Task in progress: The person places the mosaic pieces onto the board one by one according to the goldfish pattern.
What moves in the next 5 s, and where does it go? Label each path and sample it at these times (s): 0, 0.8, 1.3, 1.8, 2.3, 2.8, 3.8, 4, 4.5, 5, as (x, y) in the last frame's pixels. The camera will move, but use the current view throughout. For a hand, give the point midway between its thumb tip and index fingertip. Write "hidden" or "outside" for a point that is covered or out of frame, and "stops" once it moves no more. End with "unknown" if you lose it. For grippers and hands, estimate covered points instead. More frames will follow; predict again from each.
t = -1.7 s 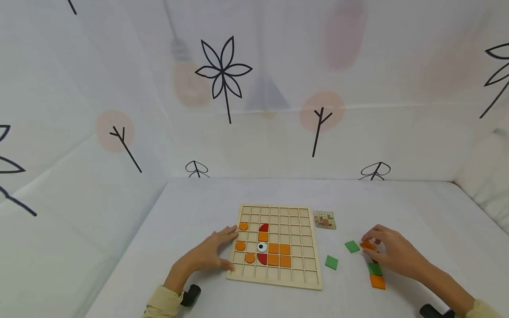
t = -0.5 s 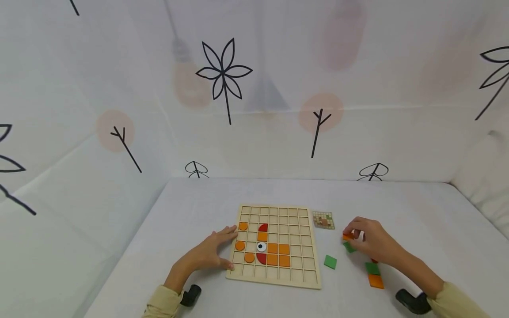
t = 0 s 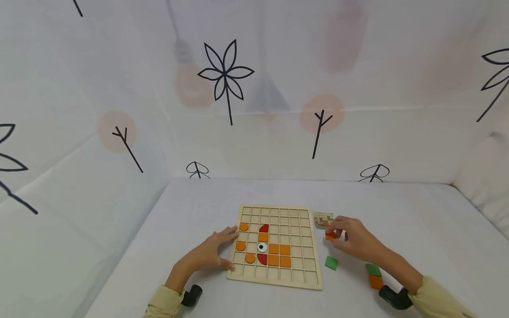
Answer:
orange square tile: (332, 236) (302, 235) (288, 237) (276, 239) stops
right hand: (336, 239) (307, 238) (292, 240) (281, 242) (281, 241) (285, 241) (336, 250) (347, 256) (370, 277) (380, 291)

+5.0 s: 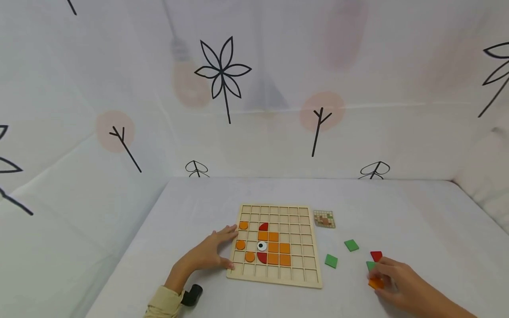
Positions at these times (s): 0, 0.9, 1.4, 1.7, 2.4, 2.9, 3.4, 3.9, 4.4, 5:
orange square tile: (376, 284) (349, 264) (329, 253) (318, 246) (295, 240) (285, 239) stops
right hand: (380, 290) (352, 269) (334, 256) (323, 249) (300, 243) (290, 240) (296, 241) (324, 246) (354, 256) (384, 264)

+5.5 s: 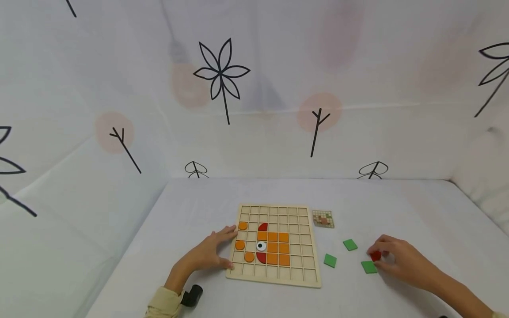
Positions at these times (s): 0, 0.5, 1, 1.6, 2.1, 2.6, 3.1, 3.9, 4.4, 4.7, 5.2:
red quarter-circle tile: (375, 255) (375, 256) (372, 254) (365, 250) (339, 251) (314, 254) (299, 259) (295, 261) stops
right hand: (379, 264) (378, 266) (377, 263) (367, 257) (343, 258) (317, 260) (301, 265) (301, 264) (326, 260) (340, 256) (356, 251)

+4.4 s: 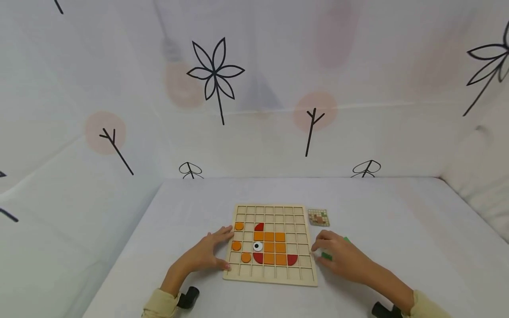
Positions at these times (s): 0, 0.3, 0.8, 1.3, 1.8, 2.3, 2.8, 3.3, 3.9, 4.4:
green square tile: (346, 239) (346, 239) (346, 239) (344, 243) (335, 238) (324, 231) (309, 221) (292, 218) stops
right hand: (322, 258) (336, 254) (351, 248) (350, 246) (343, 239) (332, 232) (317, 223) (299, 220) (296, 222) (309, 228)

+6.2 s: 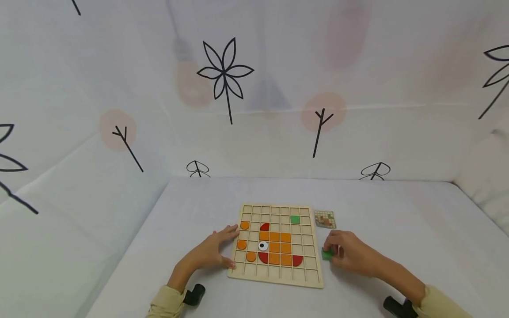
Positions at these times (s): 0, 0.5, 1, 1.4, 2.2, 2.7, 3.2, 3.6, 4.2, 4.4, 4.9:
green square tile: (328, 254) (319, 246) (306, 235) (297, 230) stops
green square tile: (368, 269) (368, 269) (368, 269) (368, 269) (368, 269) (368, 269) (368, 269) (370, 271) (364, 267) (355, 260) (334, 242)
right hand: (337, 257) (328, 248) (316, 238) (306, 232) (315, 239) (335, 252) (359, 263) (374, 277) (372, 272) (365, 264) (342, 246)

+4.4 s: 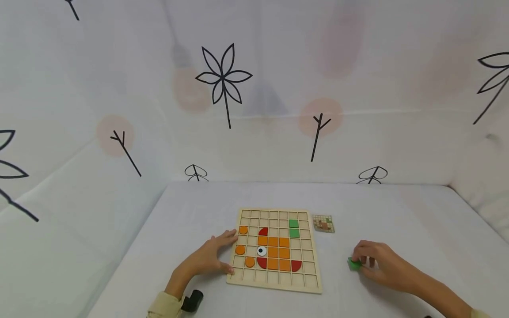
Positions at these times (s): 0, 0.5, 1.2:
green square tile: (354, 264) (332, 246) (307, 234)
right hand: (364, 268) (341, 250) (317, 237)

